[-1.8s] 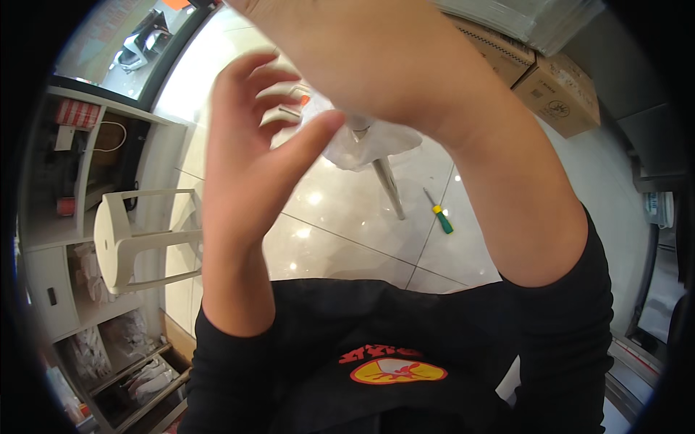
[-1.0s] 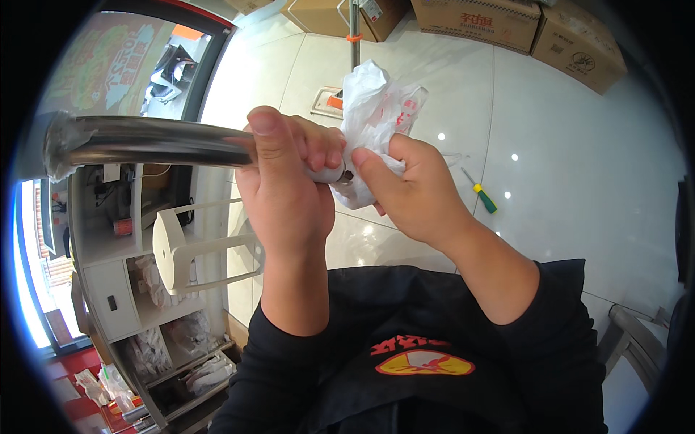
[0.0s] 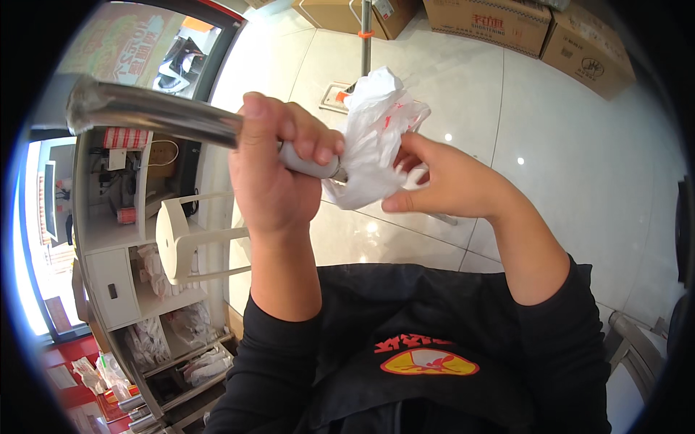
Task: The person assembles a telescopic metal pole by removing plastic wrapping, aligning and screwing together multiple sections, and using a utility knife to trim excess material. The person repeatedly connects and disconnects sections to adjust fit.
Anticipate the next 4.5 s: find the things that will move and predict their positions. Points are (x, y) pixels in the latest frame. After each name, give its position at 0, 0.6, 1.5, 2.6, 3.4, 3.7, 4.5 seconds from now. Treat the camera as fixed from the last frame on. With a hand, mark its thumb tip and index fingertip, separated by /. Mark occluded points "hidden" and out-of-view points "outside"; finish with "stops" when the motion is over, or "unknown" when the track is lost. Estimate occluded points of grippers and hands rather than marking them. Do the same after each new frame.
metal pole section with pale grip and white collar: (152, 112) hidden hidden hidden hidden hidden outside
plain metal pole section: (345, 176) (325, 224) hidden outside outside outside (434, 126)
white plastic bag with red print: (377, 136) (355, 166) (283, 74) (324, 100) (278, 105) (286, 107) (351, 59)

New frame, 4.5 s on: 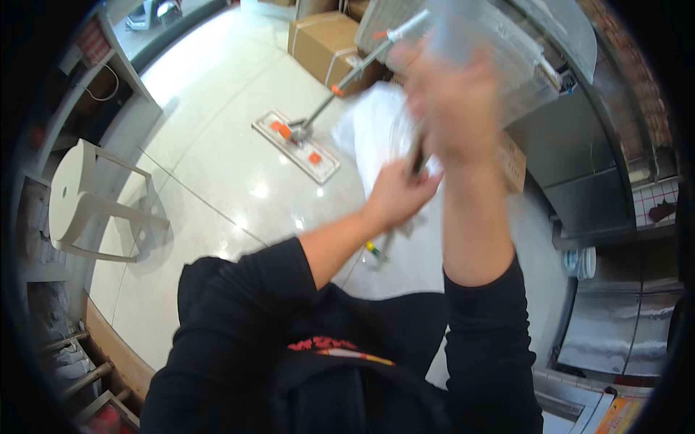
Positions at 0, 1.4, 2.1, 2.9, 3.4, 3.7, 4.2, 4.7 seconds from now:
metal pole section with pale grip and white collar: (447, 54) (514, 58) (509, 59) (521, 37) (502, 57) (490, 66) (458, 55) (483, 60)
plain metal pole section: (404, 195) hidden hidden hidden hidden (350, 259) hidden hidden
white plastic bag with red print: (378, 132) (320, 144) (313, 151) (328, 141) (317, 153) (318, 148) (320, 141) (336, 160)
left hand: (447, 171)/(433, 168) (427, 150)/(431, 137) (424, 154)/(427, 144) (420, 150)/(425, 133) (416, 156)/(418, 140) (413, 164)/(414, 139) (390, 164)/(387, 152) (386, 176)/(378, 160)
right hand: (416, 51)/(420, 46) (383, 144)/(395, 114) (382, 148)/(392, 125) (384, 141)/(397, 114) (378, 152)/(391, 130) (375, 159)/(385, 136) (359, 162)/(367, 145) (388, 113)/(396, 132)

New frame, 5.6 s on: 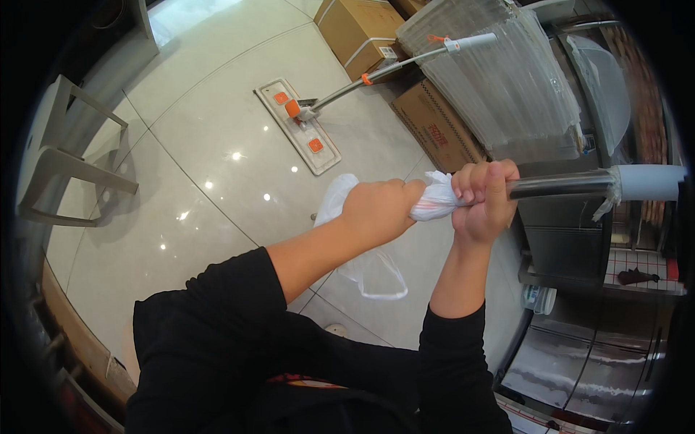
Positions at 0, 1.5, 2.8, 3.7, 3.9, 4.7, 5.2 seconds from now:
metal pole section with pale grip and white collar: (592, 183) (582, 152) (646, 283) (517, 251) (495, 243) (477, 247) (482, 253)
plain metal pole section: (317, 286) (388, 192) (358, 220) (330, 280) (322, 279) (303, 263) (301, 253)
white plastic bag with red print: (353, 206) (389, 182) (395, 187) (413, 256) (407, 245) (287, 201) (271, 182)
left hand: (408, 212)/(413, 191) (396, 164)/(400, 156) (360, 239)/(331, 235) (347, 286)/(356, 237) (345, 286)/(350, 251) (272, 224)/(284, 207) (237, 194)/(260, 159)
right hand: (494, 164)/(493, 181) (492, 140)/(483, 156) (657, 271)/(631, 283) (422, 310)/(443, 302) (403, 303)/(427, 299) (474, 237)/(460, 248) (479, 242)/(466, 253)

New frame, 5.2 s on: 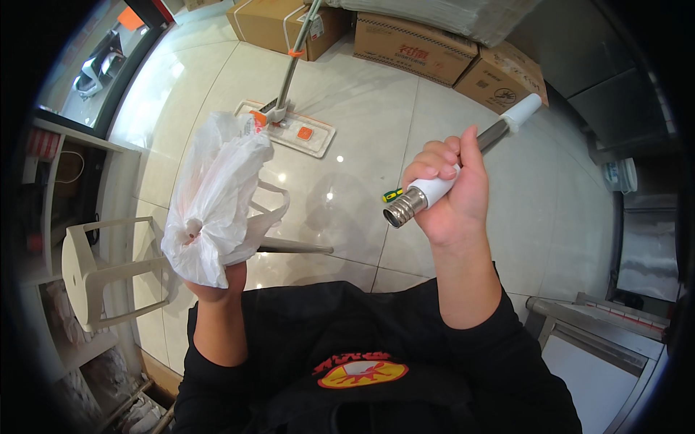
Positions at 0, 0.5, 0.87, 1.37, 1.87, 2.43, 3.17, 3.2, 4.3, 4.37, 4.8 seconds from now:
metal pole section with pale grip and white collar: (483, 141) (478, 145) (456, 157) (442, 163) (438, 161) (451, 162) (521, 182) (519, 181) (414, 164) (410, 160) (471, 162)
plain metal pole section: (271, 245) (265, 268) (283, 261) (279, 258) (271, 252) (286, 233) (345, 255) (348, 255) (341, 247) (340, 246) (289, 275)
white plastic bag with red print: (217, 201) (215, 187) (247, 193) (280, 180) (275, 210) (271, 242) stops
left hand: (178, 230)/(193, 192) (200, 221)/(232, 238) (231, 206)/(254, 213) (227, 198)/(261, 194) (206, 202)/(263, 203) (297, 243)/(304, 221) (378, 323)/(351, 217) (379, 321)/(353, 218) (386, 275)/(349, 194) (384, 263)/(350, 197) (363, 258)/(349, 229)
right hand: (474, 129)/(459, 152) (467, 133)/(454, 157) (461, 136)/(453, 165) (446, 136)/(441, 164) (447, 134)/(433, 165) (460, 143)/(429, 172) (552, 178)/(484, 194) (549, 178)/(477, 193) (361, 215)/(359, 216) (347, 215)/(356, 211) (505, 127)/(466, 175)

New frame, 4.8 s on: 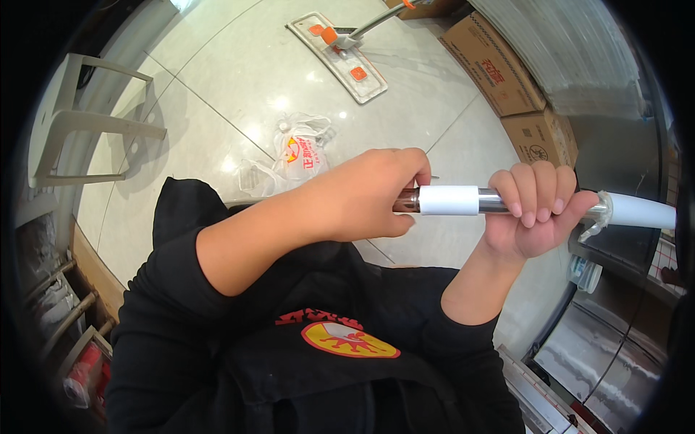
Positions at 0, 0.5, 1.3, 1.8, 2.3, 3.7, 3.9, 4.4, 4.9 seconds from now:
metal pole section with pale grip and white collar: (565, 205) (561, 212) (552, 195) (565, 208) (563, 204) (564, 195) (573, 192) (557, 201) (501, 167)
plain metal pole section: (320, 203) (302, 195) (292, 188) (292, 189) (287, 185) (278, 199) (288, 194) (292, 188) (262, 173)
left hand: (414, 224)/(416, 190) (420, 216)/(403, 195) (410, 200)/(398, 185) (421, 222)/(416, 190) (431, 210)/(407, 192) (418, 226)/(373, 213) (412, 222)/(382, 209) (395, 200)/(394, 192) (361, 185)/(341, 179)
right hand: (597, 201)/(559, 212) (599, 209)/(562, 218) (583, 181)/(556, 195) (602, 222)/(568, 217) (581, 191)/(547, 208) (569, 231)/(539, 215) (562, 196)/(533, 210) (534, 168)/(514, 197) (431, 180)/(442, 160)

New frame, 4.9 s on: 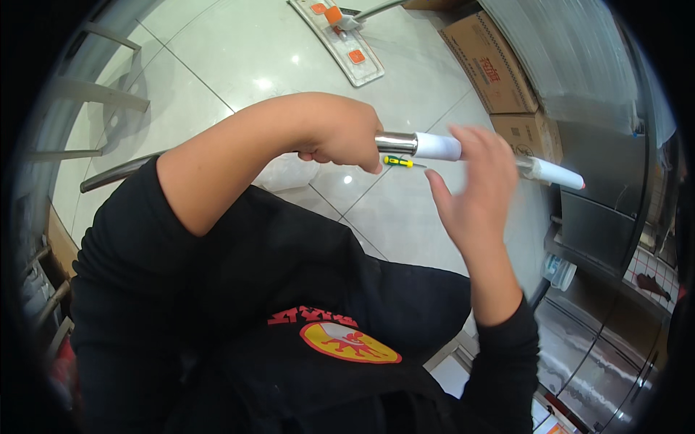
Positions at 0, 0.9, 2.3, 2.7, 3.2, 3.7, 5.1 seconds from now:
metal pole section with pale grip and white collar: (510, 163) (398, 246) (399, 320) (399, 306) (389, 311) (392, 281) (412, 292)
plain metal pole section: (261, 146) (264, 162) (382, 129) (339, 99) (375, 102) (370, 111) (309, 71)
left hand: (368, 167)/(346, 160) (338, 217)/(339, 217) outside outside outside outside outside
right hand: (440, 168)/(457, 150) (390, 255)/(397, 253) (365, 318)/(396, 313) (354, 265)/(368, 250) (331, 296)/(378, 312) (359, 318)/(391, 309) (375, 247)/(367, 231)

